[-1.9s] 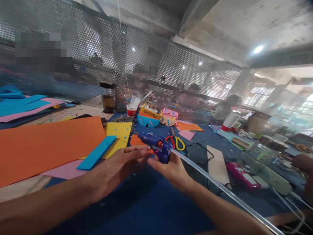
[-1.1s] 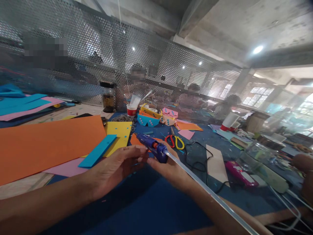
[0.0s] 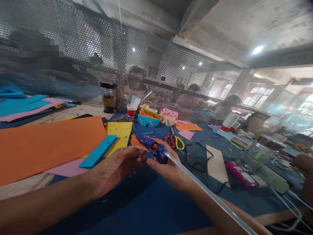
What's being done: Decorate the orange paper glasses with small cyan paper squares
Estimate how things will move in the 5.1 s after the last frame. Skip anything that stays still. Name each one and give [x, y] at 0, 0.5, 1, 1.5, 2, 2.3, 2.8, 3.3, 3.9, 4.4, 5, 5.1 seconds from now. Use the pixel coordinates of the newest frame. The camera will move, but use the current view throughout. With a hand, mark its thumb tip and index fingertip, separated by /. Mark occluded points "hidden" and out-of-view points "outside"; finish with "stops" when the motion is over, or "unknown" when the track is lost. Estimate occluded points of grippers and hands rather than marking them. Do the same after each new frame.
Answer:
blue hot glue gun: [155, 148] [154, 148] [154, 148] [154, 148] [159, 143] [159, 143] [163, 141] [164, 140] [165, 140] [169, 137] [167, 139] [165, 141]
orange paper glasses: [140, 142] [140, 142] [140, 142] [140, 142] [140, 142] [140, 142] [140, 142] [147, 144] [145, 147] [146, 139] [142, 138] [139, 140]
left hand: [143, 151]/[147, 149] [143, 149]/[146, 149] [144, 150]/[146, 149] [143, 149]/[147, 148] [131, 131]/[129, 134] [128, 131]/[126, 132] [130, 135]/[131, 132] [135, 143]/[137, 136] [133, 142]/[137, 138] [133, 137]/[130, 138] [129, 137]/[126, 135] [127, 139]/[125, 136]
right hand: [147, 161]/[149, 145] [147, 161]/[149, 145] [147, 161]/[150, 146] [147, 162]/[149, 145] [151, 156]/[155, 144] [152, 154]/[155, 144] [155, 152]/[158, 143] [155, 151]/[158, 147] [157, 149]/[157, 144] [161, 143]/[162, 140] [159, 147]/[158, 144] [156, 151]/[156, 147]

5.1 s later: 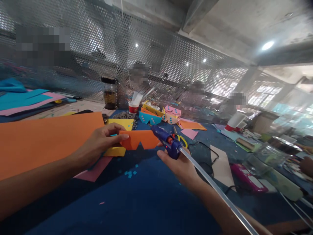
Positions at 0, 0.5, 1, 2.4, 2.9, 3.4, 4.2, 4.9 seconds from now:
blue hot glue gun: [168, 141] [162, 144] [160, 145] stops
orange paper glasses: [140, 139] [134, 137] [131, 133] stops
right hand: [159, 151]/[158, 146] [155, 154]/[155, 152] [154, 155]/[156, 154] [152, 157]/[159, 158] [152, 157]/[158, 158] [151, 158]/[158, 159] [151, 157]/[160, 160] [151, 156]/[162, 161]

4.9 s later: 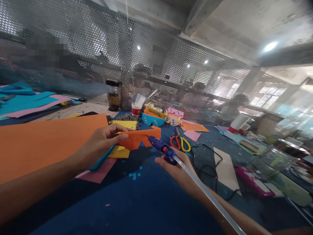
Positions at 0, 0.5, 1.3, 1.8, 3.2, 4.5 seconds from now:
blue hot glue gun: [163, 149] [163, 149] [163, 149] [163, 149] [162, 150] [163, 156]
right hand: [156, 159]/[166, 163] [155, 159]/[167, 163] [156, 160]/[168, 163] [156, 160]/[168, 163] [154, 167]/[155, 163] [165, 166]/[162, 164]

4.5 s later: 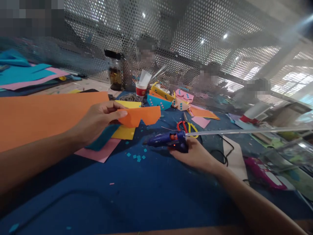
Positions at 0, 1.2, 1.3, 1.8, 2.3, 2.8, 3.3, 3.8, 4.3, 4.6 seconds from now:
blue hot glue gun: [169, 140] [167, 144] [168, 143] [179, 130] [176, 132] [175, 133] stops
orange paper glasses: [141, 116] [141, 117] [141, 117] [142, 119] [142, 121] [143, 123] stops
small cyan paper square: [145, 150] [145, 150] [144, 148] [151, 123] stops
left hand: [128, 112]/[127, 112] [129, 112]/[128, 112] [129, 113]/[128, 112] [129, 114]/[128, 113] [130, 115]/[129, 115] [132, 116]/[130, 116] stops
right hand: [170, 151]/[167, 149] [175, 153]/[175, 155] [175, 152]/[174, 154] [177, 139]/[176, 139] [178, 143]/[176, 140] [178, 144]/[176, 139] stops

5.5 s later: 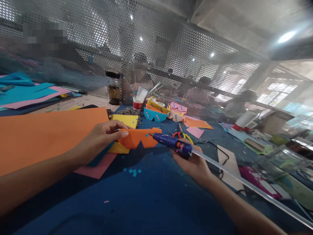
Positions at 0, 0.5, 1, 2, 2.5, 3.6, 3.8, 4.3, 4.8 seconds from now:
blue hot glue gun: [174, 143] [167, 148] [169, 144] [169, 146] [169, 146] [169, 146] [169, 146] [169, 145] [171, 144]
right hand: [173, 152]/[172, 150] [164, 158]/[164, 156] [166, 153]/[169, 152] [167, 153]/[171, 152] [167, 153]/[171, 152] [171, 154]/[173, 153] [171, 154]/[173, 154] [171, 154]/[174, 154] [168, 152]/[171, 151]

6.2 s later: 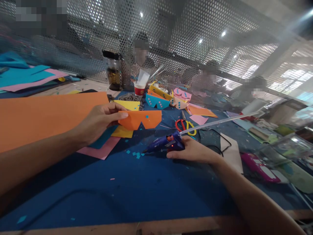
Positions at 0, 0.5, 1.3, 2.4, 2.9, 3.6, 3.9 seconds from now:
blue hot glue gun: [166, 144] [166, 144] [168, 136] [173, 129] [172, 130] stops
small cyan paper square: [142, 155] [142, 155] [142, 142] [150, 123] stops
right hand: [166, 155]/[165, 150] [167, 157]/[167, 151] [167, 149]/[167, 145] [170, 138]/[173, 138] [171, 139]/[173, 136] [174, 141]/[171, 135] [174, 142]/[171, 135]

